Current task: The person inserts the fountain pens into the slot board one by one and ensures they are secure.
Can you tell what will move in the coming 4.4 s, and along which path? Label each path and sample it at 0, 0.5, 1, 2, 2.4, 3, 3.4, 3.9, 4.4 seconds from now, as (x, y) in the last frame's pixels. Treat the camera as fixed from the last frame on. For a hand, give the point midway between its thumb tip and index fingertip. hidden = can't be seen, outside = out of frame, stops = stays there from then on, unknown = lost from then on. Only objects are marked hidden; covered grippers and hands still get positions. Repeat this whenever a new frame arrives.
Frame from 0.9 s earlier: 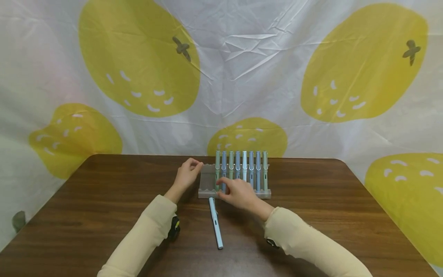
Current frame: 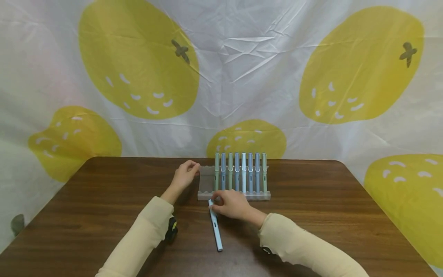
light blue fountain pen: (215, 225) (219, 229) (220, 230) (224, 225) (224, 218) (220, 195) (217, 184) (213, 172) (211, 171)
right hand: (214, 200) (217, 203) (217, 205) (217, 198) (218, 190) (218, 170) (218, 161) (216, 152) (215, 153)

